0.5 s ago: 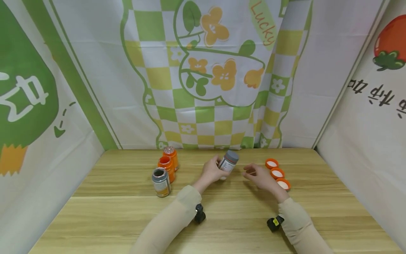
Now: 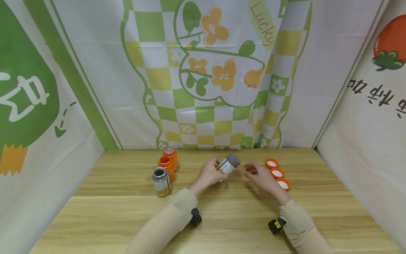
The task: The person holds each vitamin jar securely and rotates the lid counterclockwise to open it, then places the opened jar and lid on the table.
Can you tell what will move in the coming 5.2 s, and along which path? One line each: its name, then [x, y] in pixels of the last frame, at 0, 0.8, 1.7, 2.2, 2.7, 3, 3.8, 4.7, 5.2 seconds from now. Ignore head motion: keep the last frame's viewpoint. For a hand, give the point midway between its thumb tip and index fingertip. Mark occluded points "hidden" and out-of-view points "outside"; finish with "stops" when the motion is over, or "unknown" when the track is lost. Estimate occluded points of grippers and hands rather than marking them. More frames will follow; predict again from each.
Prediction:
gray vitamin jar: [226, 167] [222, 171] [220, 177] [219, 180] [219, 181] stops
gray lid with orange inner rim: [233, 160] [234, 165] [232, 171] [231, 174] [231, 175] [232, 177] stops
left hand: [218, 170] [215, 174] [213, 180] [212, 183] [213, 185] stops
right hand: [237, 167] [234, 166] [226, 167] [223, 168] [221, 168] [220, 169] [222, 170] stops

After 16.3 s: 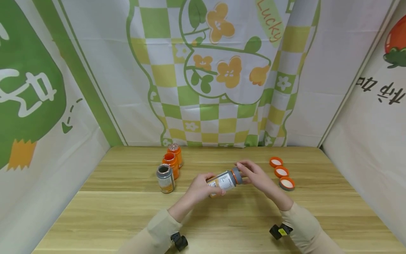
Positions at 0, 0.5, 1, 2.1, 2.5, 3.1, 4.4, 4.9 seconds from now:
right hand: [230, 163] [230, 168] [230, 168] [228, 171] [228, 173] stops

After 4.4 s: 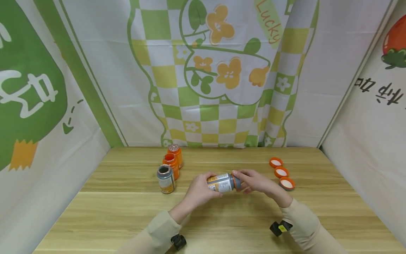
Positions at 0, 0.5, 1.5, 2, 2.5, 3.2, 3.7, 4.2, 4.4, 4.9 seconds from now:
gray vitamin jar: [220, 183] [219, 185] [218, 185] [219, 185] [219, 186] [217, 183] [212, 182] [206, 182] [205, 182] [202, 183]
gray lid with orange inner rim: [237, 182] [237, 181] [234, 179] [236, 179] [237, 177] [240, 177] [241, 178] [243, 181] [245, 181] [249, 184]
left hand: [215, 184] [215, 185] [214, 186] [215, 187] [214, 187] [212, 185] [208, 183] [203, 183] stops
right hand: [227, 173] [227, 174] [225, 178] [226, 178] [228, 176] [232, 175] [233, 176] [236, 178] [237, 178] [239, 182]

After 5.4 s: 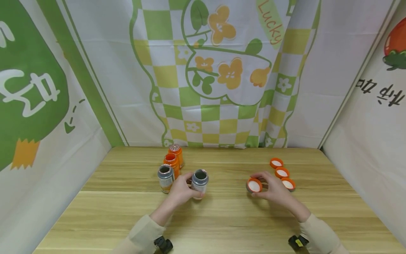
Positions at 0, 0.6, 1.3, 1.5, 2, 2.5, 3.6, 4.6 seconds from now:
gray vitamin jar: [199, 184] [193, 186] [185, 190] [183, 191] [175, 193] [171, 195] [163, 194] [162, 193]
gray lid with orange inner rim: [254, 186] [260, 189] [271, 191] [274, 193] [281, 195] [283, 196] [290, 198] [293, 197]
left hand: [197, 185] [190, 187] [182, 190] [180, 192] [173, 194] [167, 196] [159, 195] [159, 195]
right hand: [245, 184] [251, 186] [261, 189] [264, 191] [271, 194] [273, 195] [281, 197] [284, 196]

